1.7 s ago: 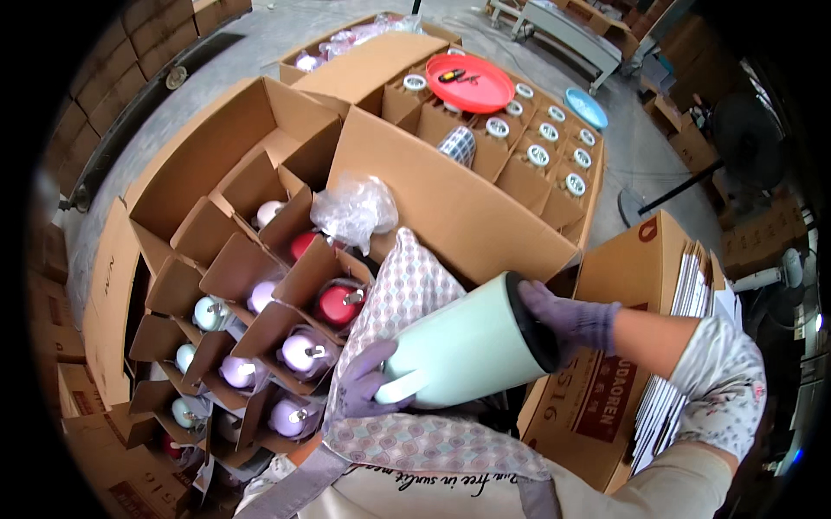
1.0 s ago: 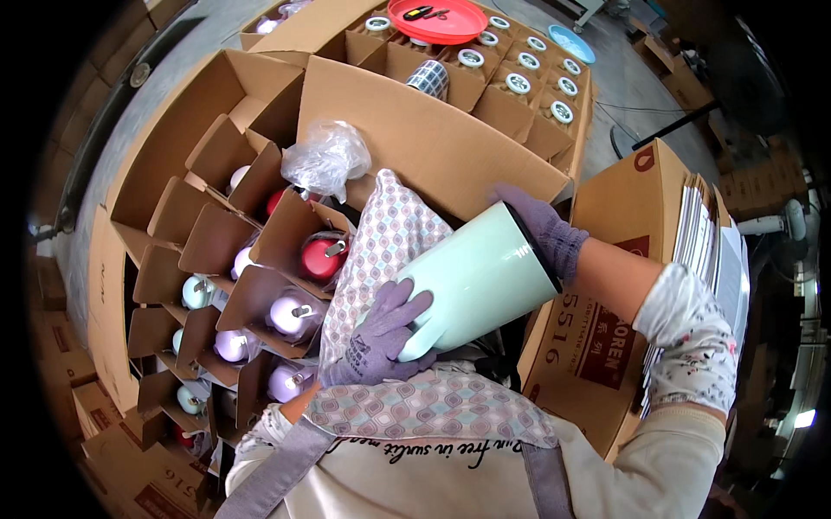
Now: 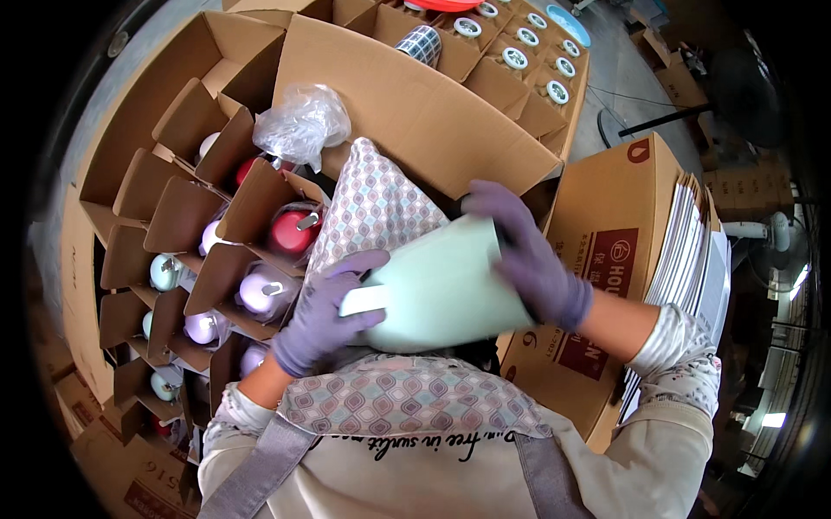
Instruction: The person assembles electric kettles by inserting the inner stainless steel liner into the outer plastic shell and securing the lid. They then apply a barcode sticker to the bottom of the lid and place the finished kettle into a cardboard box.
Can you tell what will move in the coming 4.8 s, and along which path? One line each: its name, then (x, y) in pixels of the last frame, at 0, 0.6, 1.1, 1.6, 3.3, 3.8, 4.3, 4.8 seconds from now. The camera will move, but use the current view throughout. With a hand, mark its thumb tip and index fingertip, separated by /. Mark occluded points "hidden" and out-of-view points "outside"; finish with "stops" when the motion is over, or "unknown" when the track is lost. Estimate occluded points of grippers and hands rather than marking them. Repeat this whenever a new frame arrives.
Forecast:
mint green kettle body: (435, 288) (446, 281) (408, 241) (400, 209) (393, 314) (428, 213) (455, 177) (455, 177)
black round kettle base: (513, 266) (511, 251) (452, 171) (428, 138) (474, 311) (480, 228) (483, 156) (484, 98)
left hand: (382, 325)/(372, 301) (391, 307)/(381, 283) (340, 250)/(351, 236) (336, 259)/(338, 244) (359, 292)/(385, 249) (401, 223)/(390, 217) (400, 148)/(378, 120) (405, 86)/(398, 75)
right hand: (490, 264)/(470, 215) (478, 229)/(469, 199) (510, 120)/(459, 125) (399, 104)/(386, 91) (535, 313)/(508, 301) outside (431, 46)/(440, 38) (408, 46)/(408, 48)

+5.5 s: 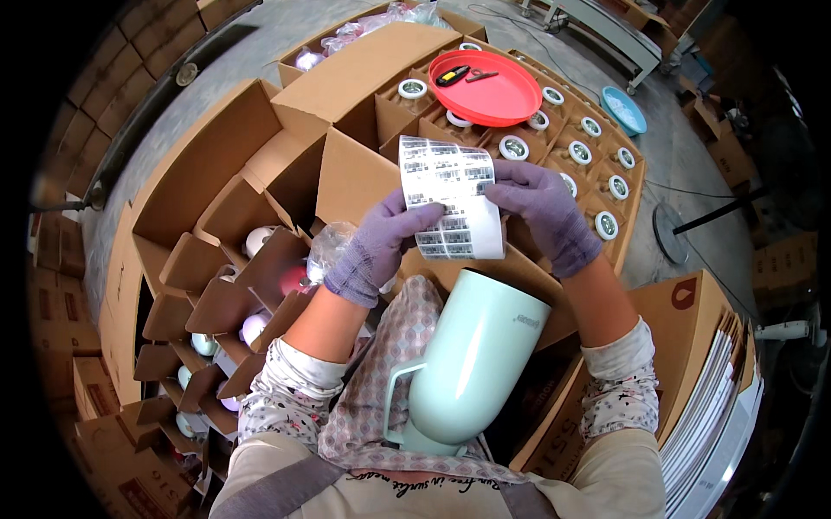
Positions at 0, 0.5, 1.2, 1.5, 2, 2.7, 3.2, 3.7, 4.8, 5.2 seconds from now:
mint green kettle body: (473, 358) (473, 358) (473, 358) (473, 358) (443, 420) (405, 481) (399, 483) (397, 483) (405, 484) (408, 479)
black round kettle base: (510, 281) (510, 281) (510, 281) (510, 281) (473, 351) (438, 449) (433, 453) (424, 445) (429, 437) (432, 431)
roll of barcode stickers: (449, 197) (432, 200) (457, 189) (428, 204) (414, 226) stops
left hand: (439, 209)/(450, 193) (450, 244)/(455, 204) (460, 218)/(456, 187) (429, 231)/(391, 198) (433, 423)/(447, 347) outside/(409, 475) outside/(401, 482) outside/(396, 476) (389, 515)/(400, 468) (390, 510)/(400, 461)
right hand: (489, 187)/(473, 170) (475, 228)/(473, 203) (537, 207)/(532, 202) (544, 274)/(532, 267) (555, 347)/(544, 325) (490, 442)/(470, 422) (487, 439)/(473, 416) (487, 451)/(474, 428) (481, 446)/(467, 421) (490, 457)/(473, 420)

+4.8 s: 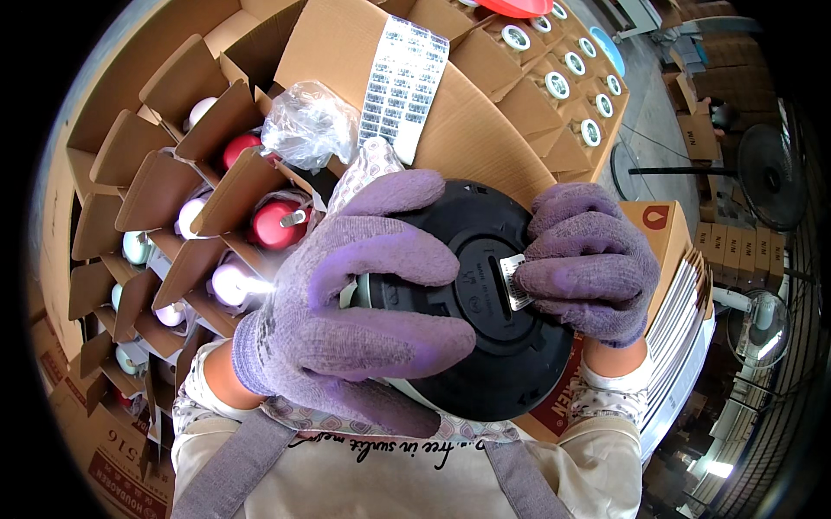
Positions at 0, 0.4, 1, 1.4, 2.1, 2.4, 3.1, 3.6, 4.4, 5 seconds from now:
mint green kettle body: (409, 381) (409, 375) (422, 264) (447, 257) (434, 266) (434, 266) (434, 266) (434, 266) (432, 297) (432, 290)
black round kettle base: (475, 298) (473, 293) (487, 161) (497, 169) (479, 172) (479, 172) (479, 172) hidden hidden hidden
mint kettle lid with metal lever: hidden hidden hidden hidden hidden hidden hidden hidden (515, 366) (580, 368)
clear plastic bag: (309, 125) (309, 125) (309, 125) (325, 135) (405, 41) (497, 73) (493, 136) (382, 213) (383, 250) (405, 303)
left hand: (417, 428)/(460, 343) (414, 419)/(457, 332) (446, 187)/(444, 138) (336, 80)/(316, 107) (320, 59)/(349, 38) (455, 80)/(456, 61) (372, 188)/(355, 172) (330, 351)/(325, 348) (497, 320)/(503, 303) (496, 248)/(493, 216)
right hand: (530, 312)/(523, 274) (539, 327)/(524, 276) (527, 169)/(495, 165) (548, 184)/(514, 182) (497, 109)/(520, 56) (527, 95)/(539, 95) (511, 249)/(532, 247) (439, 306)/(446, 303) (524, 318)/(504, 301) (535, 417)/(576, 363)

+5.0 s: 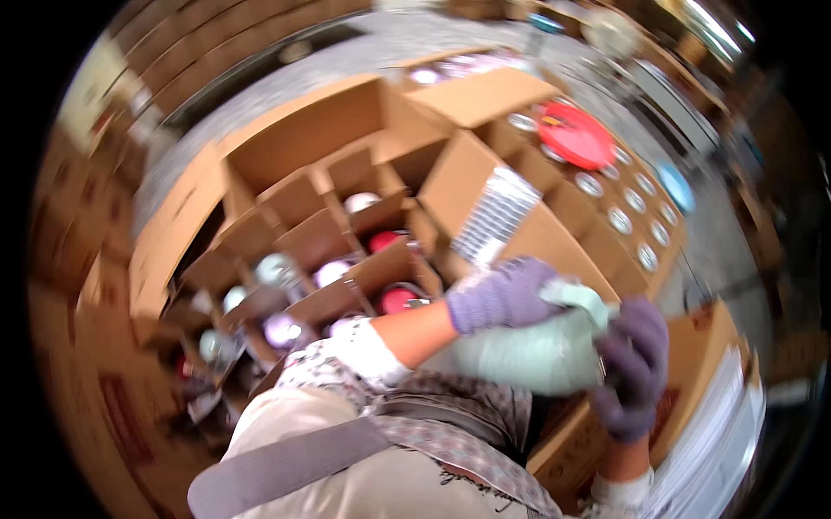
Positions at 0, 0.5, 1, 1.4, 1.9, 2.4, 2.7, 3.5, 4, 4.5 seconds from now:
mint green kettle body: (519, 350) (492, 351) (489, 347) (491, 346) (483, 356) (492, 360) (503, 365) (508, 373) (513, 375) (517, 373)
mint kettle lid with metal lever: (610, 348) (563, 340) (558, 326) (598, 254) (545, 328) (549, 340) (575, 355) (568, 357) (568, 363) (582, 365)
clear plastic bag: (500, 348) (475, 345) (469, 334) (450, 336) (460, 336) (464, 344) (468, 351) (476, 357) stops
left hand: (565, 310)/(565, 292) (494, 326)/(501, 298) (491, 304)/(498, 285) (461, 304)/(464, 282) (481, 325)/(483, 297) (489, 330)/(491, 306) (489, 337)/(490, 310) (496, 347)/(502, 323) (500, 342)/(501, 330) (493, 347)/(500, 320)
right hand: (582, 394)/(607, 344) (590, 350)/(576, 300) (550, 365)/(516, 303) (601, 324)/(633, 140) (554, 377)/(515, 276) (568, 380)/(533, 363) (582, 423)/(555, 314) (578, 420)/(568, 302) (577, 412)/(558, 314) (618, 372)/(580, 306)

